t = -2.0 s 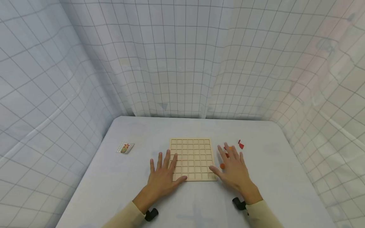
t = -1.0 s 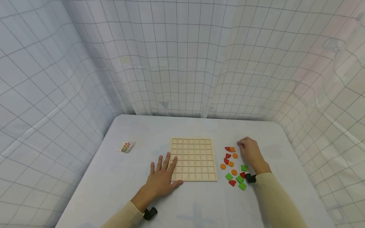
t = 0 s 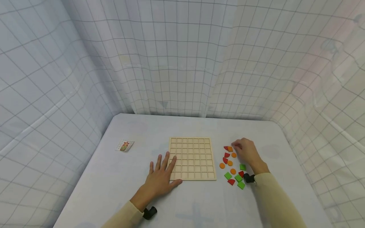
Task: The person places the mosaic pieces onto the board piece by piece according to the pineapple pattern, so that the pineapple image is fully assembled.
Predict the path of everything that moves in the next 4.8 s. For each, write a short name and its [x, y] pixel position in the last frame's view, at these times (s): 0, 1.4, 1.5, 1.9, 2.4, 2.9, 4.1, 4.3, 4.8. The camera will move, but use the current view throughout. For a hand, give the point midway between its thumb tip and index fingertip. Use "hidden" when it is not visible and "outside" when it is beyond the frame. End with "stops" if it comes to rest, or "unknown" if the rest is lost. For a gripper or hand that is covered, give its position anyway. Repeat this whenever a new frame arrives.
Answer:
red triangle mosaic piece: hidden hidden hidden [204, 140] [194, 143] [190, 147] stops
right hand: [227, 146] [217, 144] [214, 143] [199, 142] [188, 144] [184, 147] [199, 145] [208, 145] [221, 150]

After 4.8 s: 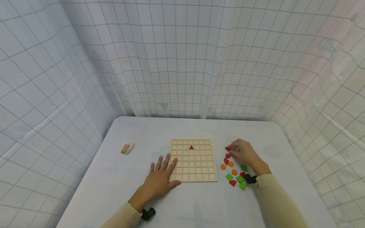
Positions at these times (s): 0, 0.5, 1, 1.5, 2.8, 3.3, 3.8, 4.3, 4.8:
orange square mosaic piece: hidden [234, 151] [234, 150] [232, 148] [199, 153] [193, 152] stops
right hand: [222, 150] [227, 151] [228, 150] [226, 149] [193, 153] [187, 153] [185, 154] [185, 154] [191, 153]

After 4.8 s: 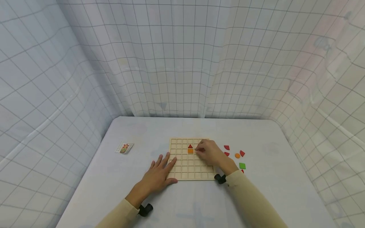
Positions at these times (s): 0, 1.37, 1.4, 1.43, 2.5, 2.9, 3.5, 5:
red quarter-circle mosaic piece: [242, 153] hidden hidden hidden [243, 153] [243, 153] hidden [197, 152]
right hand: [190, 152] [225, 154] [226, 154] [226, 154] [235, 156] [236, 155] [227, 151] [192, 149]

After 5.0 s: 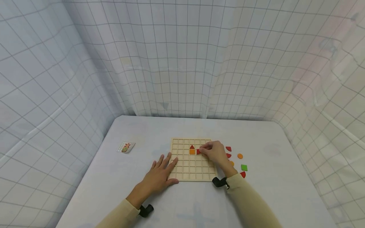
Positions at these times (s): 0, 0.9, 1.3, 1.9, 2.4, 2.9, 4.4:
red quarter-circle mosaic piece: [229, 149] [229, 149] [229, 149] [229, 149] [229, 149] [228, 148] [201, 149]
right hand: [194, 149] [193, 149] [195, 148] [209, 145] [220, 149] [221, 150] [195, 150]

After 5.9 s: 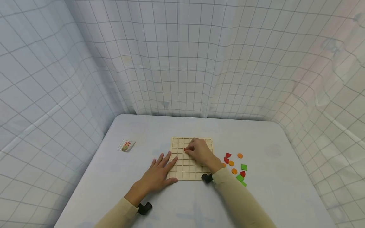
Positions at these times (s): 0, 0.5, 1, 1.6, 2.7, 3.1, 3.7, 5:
orange circle mosaic piece: [223, 166] [223, 166] [223, 166] [223, 166] [224, 165] [223, 165] [219, 162] [194, 159]
right hand: [179, 151] [179, 151] [192, 148] [213, 152] [216, 167] [216, 167] [212, 163] [187, 160]

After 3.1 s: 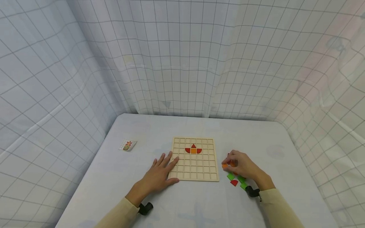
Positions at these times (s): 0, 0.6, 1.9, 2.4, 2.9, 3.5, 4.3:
orange circle mosaic piece: [225, 166] [220, 162] [195, 159] [194, 158] stops
right hand: [217, 167] [213, 163] [188, 160] [187, 159] [187, 158] [186, 158] [207, 158]

